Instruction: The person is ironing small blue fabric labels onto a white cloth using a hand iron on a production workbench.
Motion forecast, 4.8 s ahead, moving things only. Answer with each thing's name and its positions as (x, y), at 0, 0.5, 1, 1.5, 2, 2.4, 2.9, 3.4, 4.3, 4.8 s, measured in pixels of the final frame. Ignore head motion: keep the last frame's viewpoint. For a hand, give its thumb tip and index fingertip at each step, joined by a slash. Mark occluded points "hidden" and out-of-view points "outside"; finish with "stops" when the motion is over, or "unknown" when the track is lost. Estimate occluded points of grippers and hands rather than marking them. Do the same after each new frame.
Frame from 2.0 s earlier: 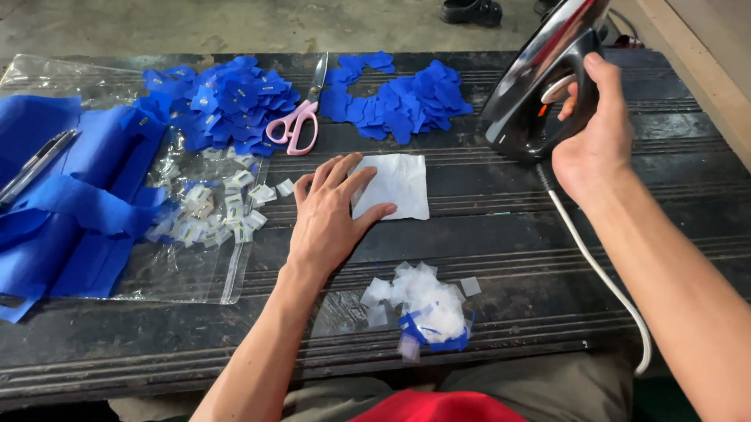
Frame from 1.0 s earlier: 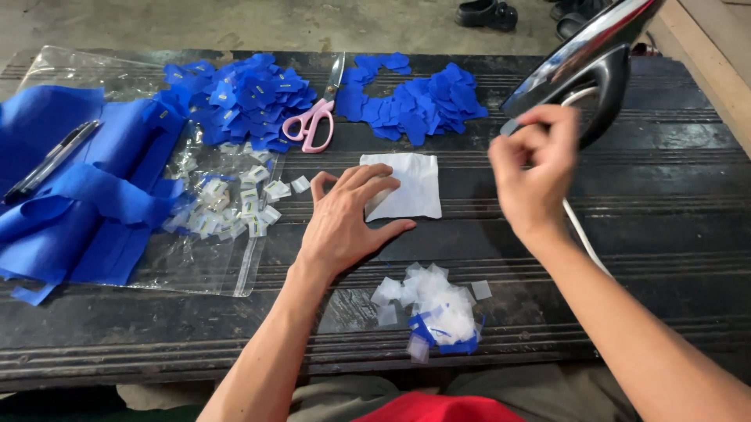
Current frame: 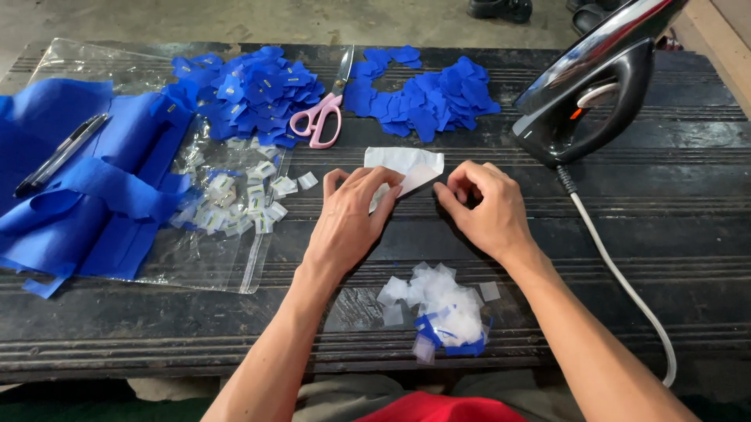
white square cloth: (401, 172) (400, 170) (386, 169) (367, 152) (370, 144) (370, 148) (362, 147) stops
left hand: (399, 192)/(397, 194) (392, 179)/(386, 179) (383, 176)/(376, 171) (398, 174)/(373, 158) (401, 175)/(374, 159) (395, 175)/(370, 163) (388, 173)/(362, 162) (408, 197)/(401, 176) stops
right hand: (435, 188)/(453, 196) (427, 200)/(423, 186) (424, 203)/(422, 190) (424, 201)/(424, 191) (423, 203)/(423, 194) (423, 203)/(424, 194) (426, 201)/(424, 193) (415, 183)/(418, 173) (413, 191)/(417, 175) (412, 192)/(416, 175)

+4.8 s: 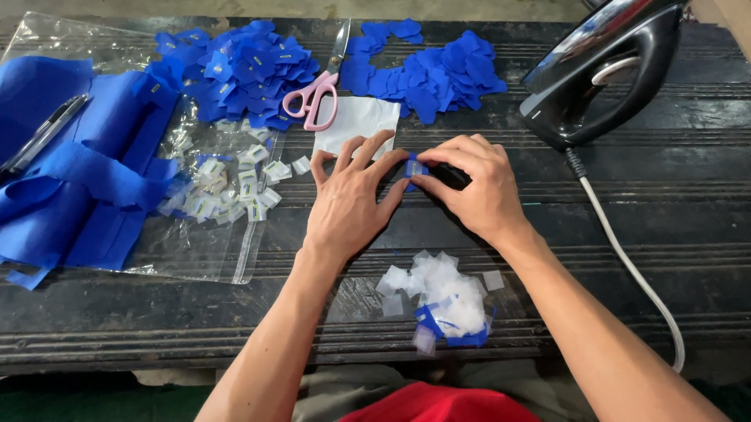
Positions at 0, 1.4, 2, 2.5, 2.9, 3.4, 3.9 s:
small clear backing film square: (417, 169) (433, 225) hidden hidden hidden hidden hidden
left hand: (405, 181)/(403, 158) (404, 183)/(411, 160) (402, 185)/(412, 161) (401, 182)/(401, 133) (411, 188)/(403, 175) (401, 179)/(397, 175) (402, 174)/(397, 173)
right hand: (412, 176)/(416, 158) (425, 172)/(426, 153) (440, 151)/(438, 137) (418, 173)/(424, 161) (409, 179)/(413, 145) (410, 180)/(415, 144) (415, 172)/(419, 148)

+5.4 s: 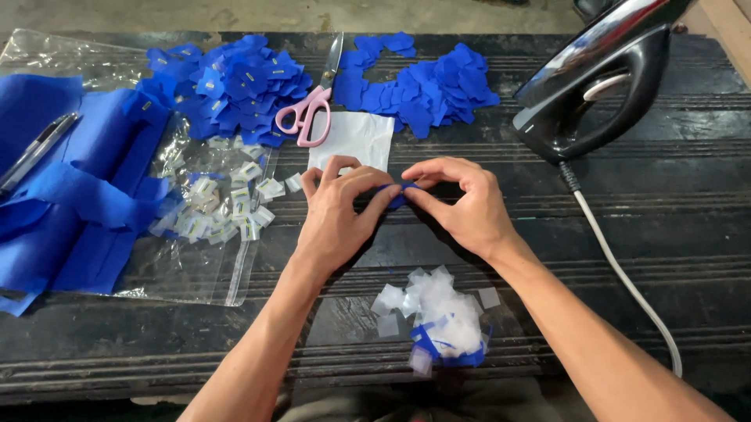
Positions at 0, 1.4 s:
small blue fabric piece: (400, 192) (294, 98)
left hand: (397, 189)/(394, 192) (267, 101)/(273, 93)
right hand: (402, 193)/(404, 175) (422, 176)/(412, 169)

